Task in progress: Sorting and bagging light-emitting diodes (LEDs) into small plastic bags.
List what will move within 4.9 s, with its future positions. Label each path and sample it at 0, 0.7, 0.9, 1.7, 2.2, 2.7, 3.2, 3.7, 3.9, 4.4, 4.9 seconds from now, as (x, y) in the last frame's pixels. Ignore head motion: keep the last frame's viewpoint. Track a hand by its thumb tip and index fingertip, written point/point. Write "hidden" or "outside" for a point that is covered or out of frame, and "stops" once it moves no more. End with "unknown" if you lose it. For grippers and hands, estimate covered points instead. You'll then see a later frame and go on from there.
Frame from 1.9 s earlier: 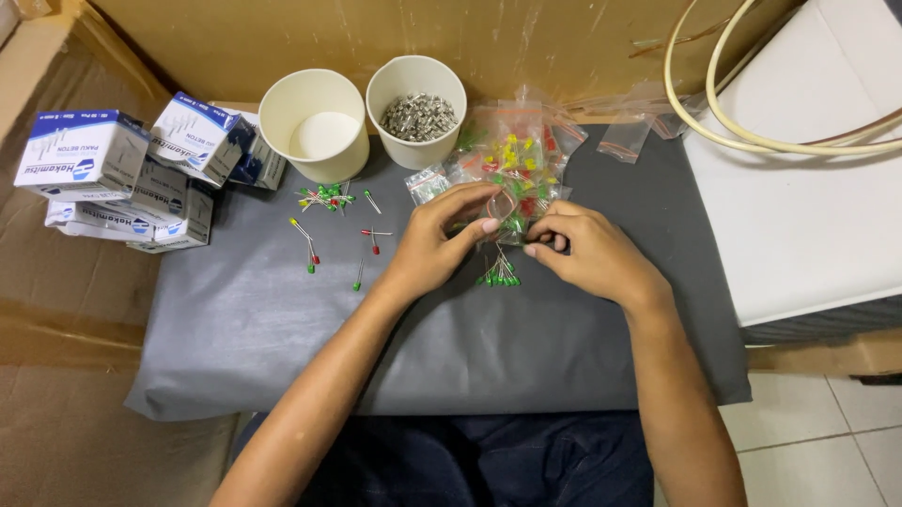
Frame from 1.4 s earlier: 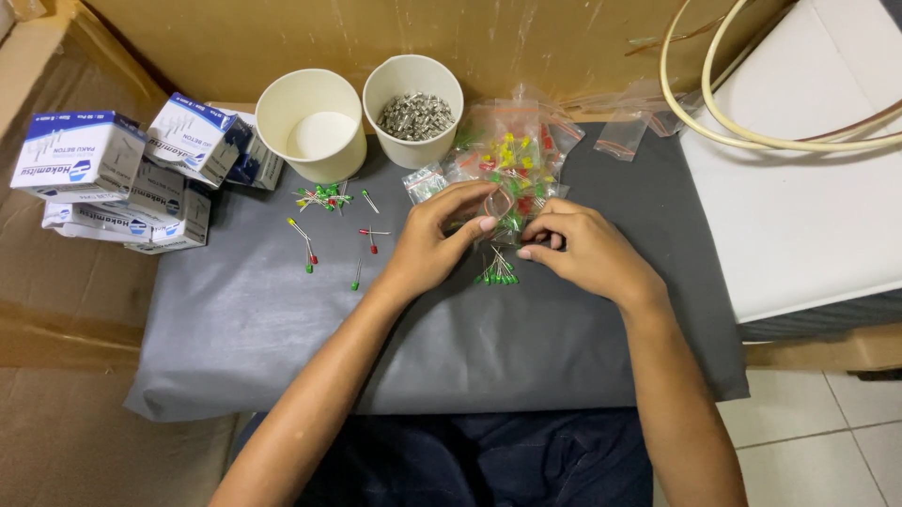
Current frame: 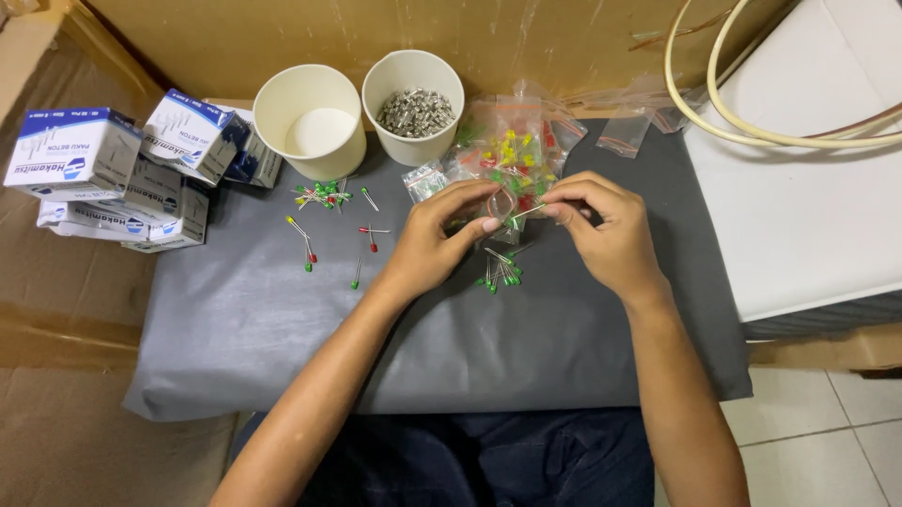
green LED: (514, 252) (514, 252) (514, 252) (524, 227) (548, 194) (525, 212) (515, 216) hidden hidden hidden hidden
right hand: (545, 203)/(543, 203) (540, 202)/(533, 195) (524, 235)/(520, 232) (522, 225)/(520, 224) (551, 194)/(559, 185) (534, 203)/(539, 199) (530, 206)/(529, 202) (509, 259)/(506, 249) (512, 266)/(506, 254) (510, 247)/(512, 245) (517, 245)/(512, 243)

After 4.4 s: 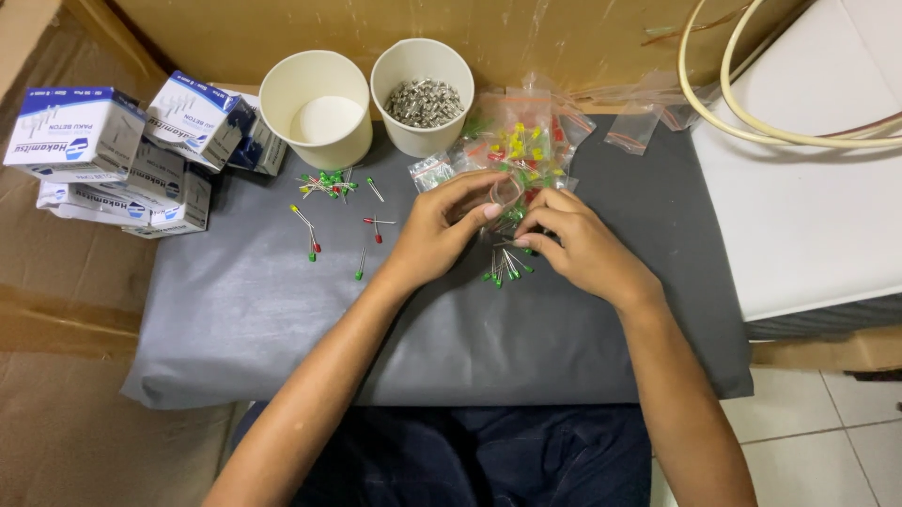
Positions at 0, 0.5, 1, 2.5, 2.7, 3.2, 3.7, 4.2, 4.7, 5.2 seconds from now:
green LED: (520, 248) (509, 242) (532, 197) hidden hidden hidden hidden hidden hidden hidden
green LED: (521, 262) (521, 262) (521, 262) (524, 257) (522, 249) (530, 206) (525, 202) hidden hidden hidden
green LED: hidden hidden hidden hidden hidden (514, 263) (514, 263) (514, 263) (505, 244) (510, 244)
right hand: (518, 239)/(520, 237) (524, 238)/(520, 235) (548, 191)/(542, 191) (531, 257)/(523, 254) (531, 245)/(525, 244) (546, 198)/(544, 198) (539, 194)/(540, 194) (521, 253)/(521, 236) (522, 253)/(523, 248) (525, 239)/(518, 235)

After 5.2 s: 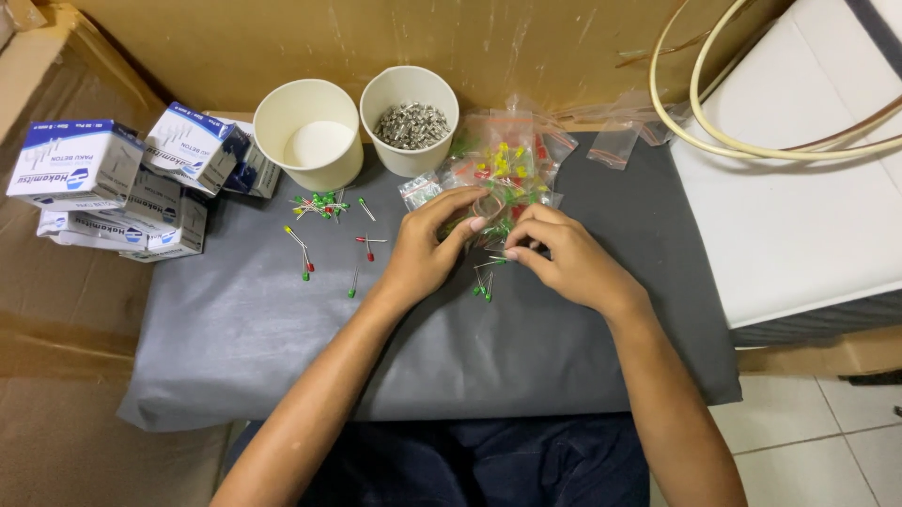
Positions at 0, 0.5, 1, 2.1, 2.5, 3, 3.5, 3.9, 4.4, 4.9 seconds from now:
green LED: (499, 258) (508, 222) (509, 221) hidden hidden hidden hidden hidden hidden hidden
green LED: hidden (487, 267) (487, 267) (514, 225) (511, 220) (510, 219) (511, 219) (506, 216) hidden hidden
green LED: hidden (489, 268) (489, 268) (489, 268) (489, 268) (489, 268) (489, 268) (489, 268) (487, 266) (519, 212)
left hand: (482, 219)/(488, 193) (492, 230)/(496, 200) (496, 240)/(502, 210) (492, 231)/(494, 203) (495, 235)/(499, 207) (493, 233)/(497, 205) (493, 231)/(495, 204) (486, 224)/(490, 196) (480, 220)/(485, 188) (486, 229)/(491, 198)
right hand: (514, 253)/(507, 249) (524, 218)/(521, 219) (518, 221)/(516, 214) (529, 218)/(530, 216) (528, 214)/(525, 213) (524, 216)/(522, 216) (524, 218)/(523, 208) (523, 219)/(524, 215) (508, 265)/(501, 261) (534, 212)/(533, 210)

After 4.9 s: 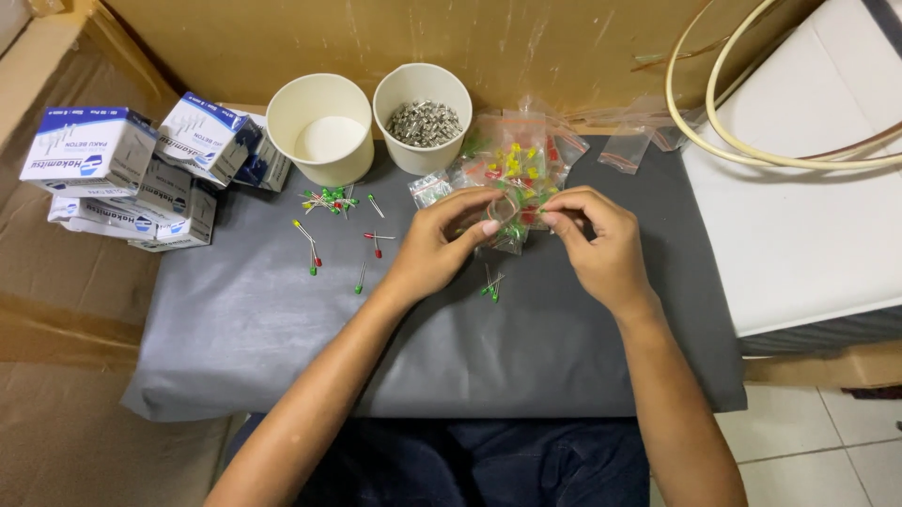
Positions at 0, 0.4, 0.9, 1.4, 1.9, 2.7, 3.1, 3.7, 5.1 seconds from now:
small clear zip bag: (505, 225) (511, 230) (495, 216) (494, 217) (505, 227) (507, 231) (496, 220) (495, 223) (488, 217)
green LED: (490, 282) (490, 282) (490, 282) (498, 269) (526, 218) (516, 219) hidden hidden hidden
green LED: (490, 286) (490, 286) (490, 286) (490, 286) (490, 286) (490, 286) (495, 268) (499, 232) hidden
left hand: (497, 228)/(503, 197) (505, 241)/(512, 210) (492, 220)/(497, 189) (489, 217)/(492, 185) (499, 230)/(505, 199) (501, 236)/(504, 204) (493, 226)/(497, 195) (494, 223)/(493, 191) (475, 206)/(495, 185)
right hand: (545, 213)/(545, 211) (539, 214)/(531, 209) (511, 264)/(502, 254) (509, 261)/(506, 263) (540, 214)/(541, 216) (535, 214)/(535, 208) (514, 259)/(504, 252) (522, 229)/(523, 234) (504, 273)/(507, 271)

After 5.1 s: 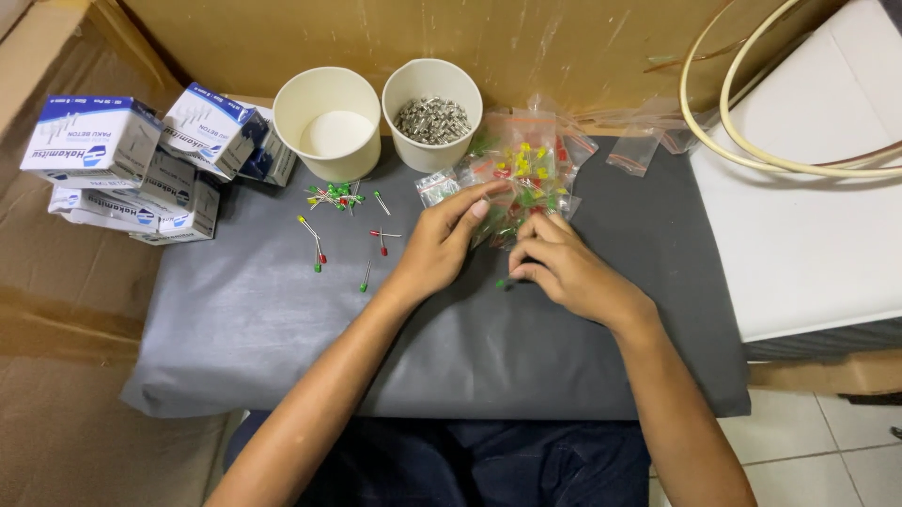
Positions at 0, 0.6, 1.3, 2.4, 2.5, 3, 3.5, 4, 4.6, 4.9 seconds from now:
small clear zip bag: (499, 215) (520, 233) (522, 231) (526, 217) (524, 219) (525, 225) (518, 230) stops
green LED: (507, 282) (535, 223) hidden hidden hidden hidden hidden hidden hidden hidden
left hand: (487, 204)/(507, 184) (511, 238)/(528, 211) (507, 226)/(536, 210) (513, 243)/(512, 203) (512, 243)/(511, 203) (516, 244)/(517, 214) (516, 231)/(517, 226) stops
right hand: (513, 272)/(516, 271) (550, 214)/(542, 217) (535, 222)/(544, 211) (551, 209)/(559, 195) (547, 211)/(551, 209) (545, 212)/(544, 209) (527, 227)/(526, 226) stops

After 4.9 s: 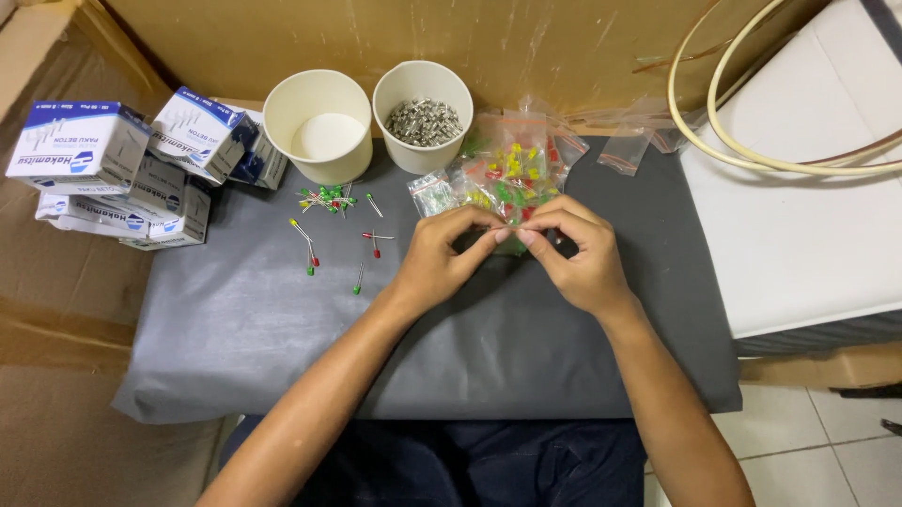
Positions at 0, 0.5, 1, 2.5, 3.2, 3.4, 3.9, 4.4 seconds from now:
small clear zip bag: (510, 234) (521, 222) (507, 210) (526, 145) stops
left hand: (504, 233)/(504, 229) (504, 235)/(505, 208) (496, 219)/(484, 188) (537, 152)/(536, 132) (532, 191)/(535, 161) (463, 220)/(462, 194) (286, 275)/(281, 259) (268, 246)/(270, 219)
right hand: (521, 230)/(521, 230) (539, 207)/(542, 202) (514, 239)/(552, 177) (553, 151)/(551, 131) (569, 153)/(561, 142) (520, 191)/(505, 176) (351, 282)/(333, 261) (325, 232)/(316, 199)

